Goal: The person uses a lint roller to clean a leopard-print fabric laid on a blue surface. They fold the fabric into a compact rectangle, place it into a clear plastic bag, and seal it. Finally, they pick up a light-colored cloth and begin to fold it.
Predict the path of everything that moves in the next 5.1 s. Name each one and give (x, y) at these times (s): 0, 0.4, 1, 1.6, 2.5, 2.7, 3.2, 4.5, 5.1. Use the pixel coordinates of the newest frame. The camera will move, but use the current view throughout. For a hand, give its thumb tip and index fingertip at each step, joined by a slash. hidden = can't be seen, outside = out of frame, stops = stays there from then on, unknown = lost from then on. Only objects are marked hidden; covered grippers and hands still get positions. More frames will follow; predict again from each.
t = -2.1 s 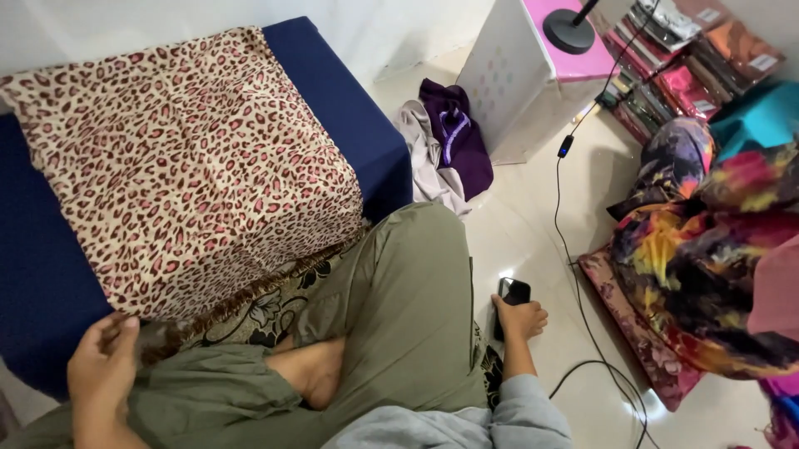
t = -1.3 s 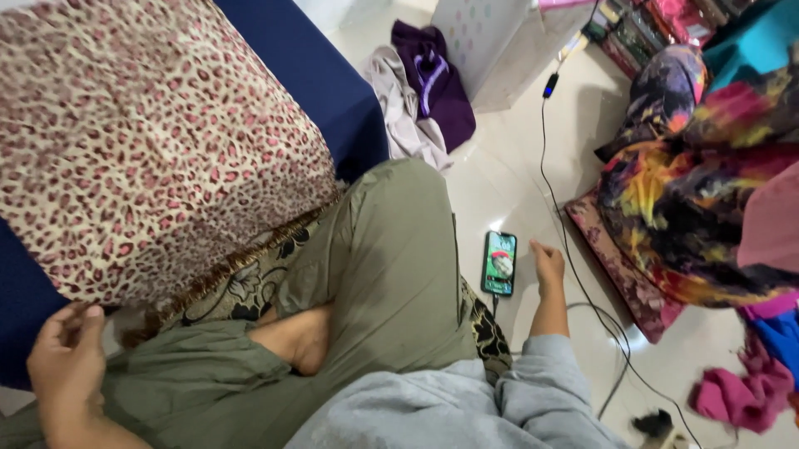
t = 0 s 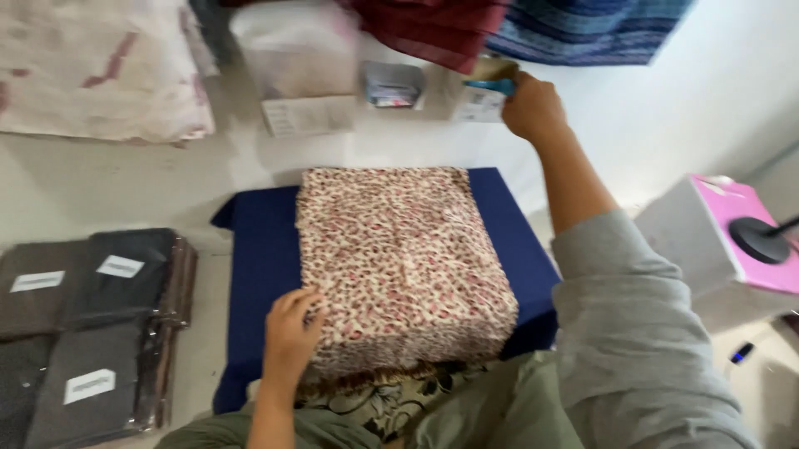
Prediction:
blue lint roller: (494, 86) (424, 283) (336, 213) (423, 222) (465, 227) (451, 179) (519, 297) (396, 238) (516, 179)
left hand: (323, 310)/(321, 296) (321, 296)/(317, 286) (319, 302)/(317, 289) (320, 304)/(317, 289) (315, 308)/(314, 292) (316, 307)/(314, 292) (311, 297)/(305, 282) (328, 272)/(317, 251) (315, 273)/(310, 246)
right hand: (516, 100)/(514, 79) (459, 312)/(452, 305) (352, 234)/(344, 210) (426, 242)/(427, 223) (469, 250)/(472, 228) (455, 193)/(458, 177) (539, 329)/(529, 299) (422, 251)/(409, 236) (558, 213)/(549, 185)

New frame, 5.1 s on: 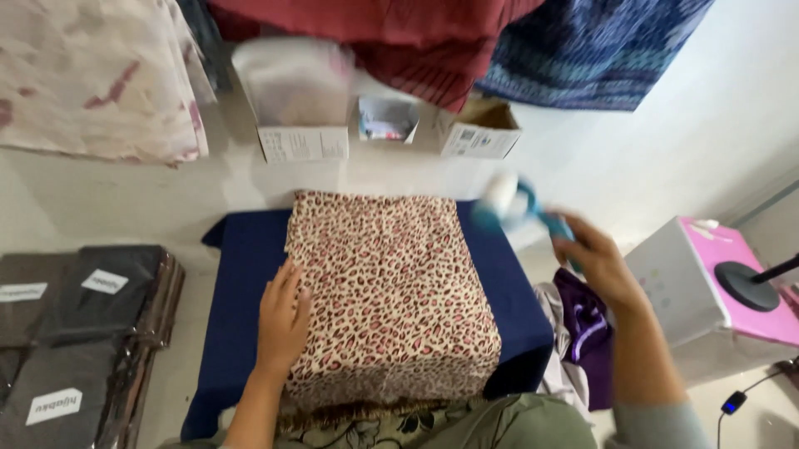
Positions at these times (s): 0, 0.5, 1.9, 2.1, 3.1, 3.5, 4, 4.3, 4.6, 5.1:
leopard-print fabric: (387, 289) (398, 290) (393, 301) (396, 303) (402, 270) (395, 262) (387, 267) stops
blue lint roller: (514, 207) (503, 127) (503, 127) (503, 127) (503, 127) (503, 127) (503, 127) (525, 87) (407, 288) (331, 271)
left hand: (308, 292)/(304, 264) (295, 370)/(306, 396) (303, 384)/(298, 381) (314, 379)/(310, 376) (290, 287)/(299, 275) (337, 303)/(328, 274) (341, 307)/(323, 274) (274, 288)/(285, 271) (266, 285)/(279, 277) (259, 288)/(273, 277)
right hand: (556, 240)/(547, 212) (564, 206)/(545, 187) (488, 362)/(499, 349) (490, 363)/(497, 359) (470, 264)/(481, 244) (436, 282)/(440, 255) (539, 132)/(530, 140) (521, 123)/(540, 99) (446, 320)/(441, 296) (347, 306)/(339, 277)

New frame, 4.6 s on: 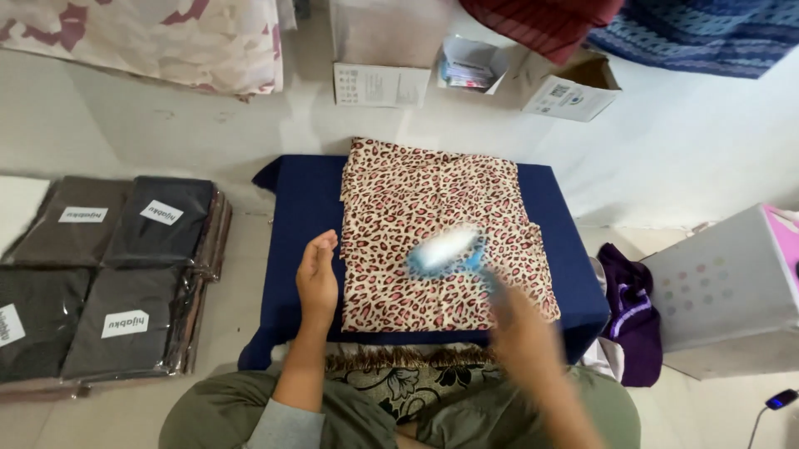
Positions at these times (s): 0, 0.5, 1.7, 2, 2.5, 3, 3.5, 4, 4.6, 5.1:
leopard-print fabric: (439, 231) (439, 231) (446, 238) (441, 234) (444, 234) (445, 247) (447, 239) (449, 231) (445, 215) (438, 201)
blue lint roller: (454, 256) (382, 232) (519, 293) (502, 221) (548, 295) (600, 141) (608, 84) stops
left hand: (324, 242)/(333, 234) (317, 244)/(328, 234) (396, 276)/(384, 243) (395, 278)/(382, 243) (393, 279)/(382, 243) (388, 279)/(376, 246) (383, 339)/(388, 305) (365, 281)/(362, 279) (358, 237)/(352, 235) (364, 172)/(358, 170)
right hand: (500, 295)/(497, 271) (401, 271)/(396, 242) (529, 340)/(537, 306) (511, 258)/(520, 232) (556, 344)/(569, 310) (633, 186)/(636, 161) (576, 211)/(579, 186) (506, 321)/(499, 288) (543, 254)/(544, 247) (521, 183)/(526, 183)

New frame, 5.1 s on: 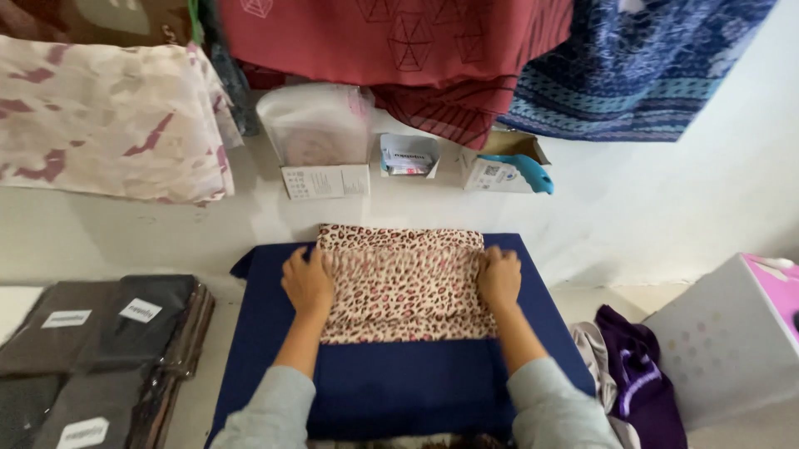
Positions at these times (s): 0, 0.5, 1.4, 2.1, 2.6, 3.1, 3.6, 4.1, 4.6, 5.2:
leopard-print fabric: (402, 284) (400, 296) outside (398, 329) (402, 342) (395, 362) (397, 348) (401, 351) (392, 353) (395, 343)
blue lint roller: (524, 170) (524, 170) (524, 170) (524, 170) (524, 170) (500, 154) (355, 360) (317, 276) (375, 320) (421, 384)
left hand: (326, 263)/(320, 261) (319, 266)/(314, 267) outside (309, 230)/(304, 238) (306, 250)/(287, 239) (278, 352)/(272, 333) (298, 361)/(299, 343) (305, 368)/(303, 366) (333, 346)/(327, 323) (342, 353)/(330, 321)
right hand: (484, 261)/(489, 260) (487, 267)/(488, 262) outside (478, 228)/(483, 229) (517, 226)/(518, 225) (523, 173)/(527, 148) (372, 402)/(371, 369) (332, 307)/(331, 283) (388, 357)/(389, 328) outside/(439, 395)

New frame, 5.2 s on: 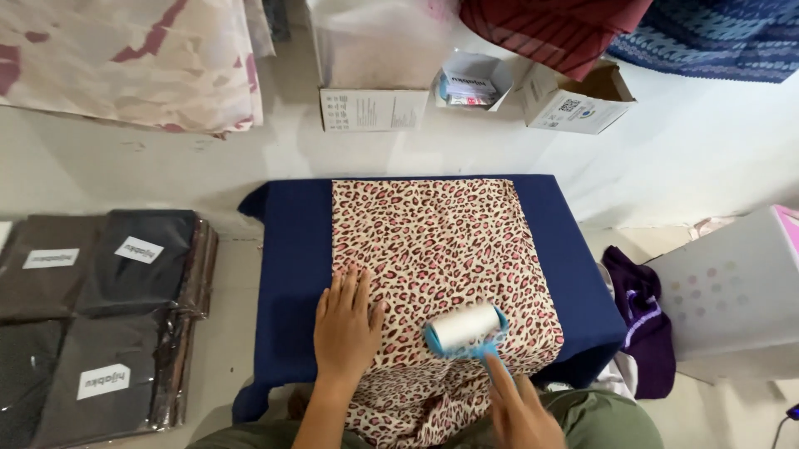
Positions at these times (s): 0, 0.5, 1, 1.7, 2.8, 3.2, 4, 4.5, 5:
leopard-print fabric: (437, 293) (435, 302) (432, 296) (433, 292) (441, 305) (444, 318) (444, 317) (437, 313) (468, 329)
blue lint roller: (468, 335) (448, 186) (523, 346) (511, 217) (536, 325) (619, 221) (621, 109) stops
left hand: (384, 304)/(368, 270) (381, 307)/(366, 273) (383, 306)/(366, 272) (378, 306)/(362, 270) (394, 333)/(382, 300) (388, 335)/(379, 301) (330, 365)/(339, 382) (342, 393)/(327, 396) (333, 285)/(331, 284)
right hand: (488, 398)/(487, 347) (456, 214)/(458, 194) (546, 400)/(548, 357) (522, 251)/(522, 226) (579, 341)/(554, 318) (679, 269)/(674, 229) (587, 326)/(578, 343) (542, 366)/(545, 356) (623, 269)/(626, 269)

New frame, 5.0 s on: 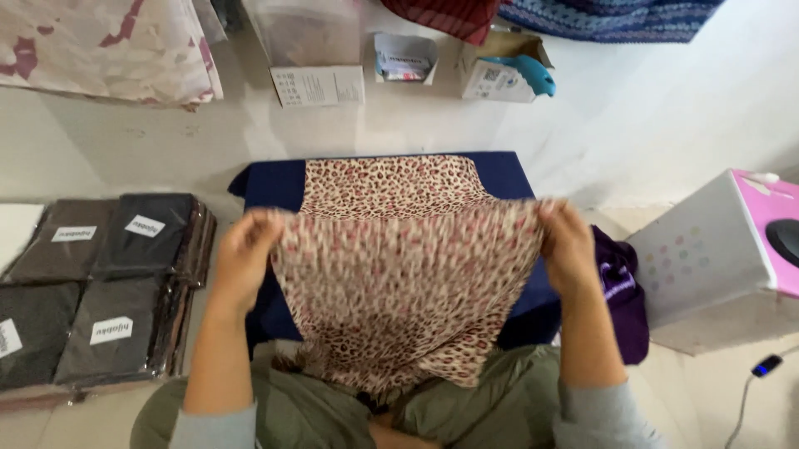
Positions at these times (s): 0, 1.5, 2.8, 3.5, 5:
leopard-print fabric: (402, 264) (399, 249) (376, 229) (386, 242) (389, 242)
blue lint roller: (527, 71) (500, 60) (397, 302) (404, 223) (468, 187)
left hand: (279, 221)/(279, 222) (357, 282)/(345, 252) (314, 251)/(315, 236) (349, 271)/(333, 242) (349, 274)/(334, 246)
right hand: (540, 211)/(543, 211) (519, 73)/(524, 50) (417, 351)/(416, 304) (416, 267)/(420, 232) (476, 221)/(481, 194)

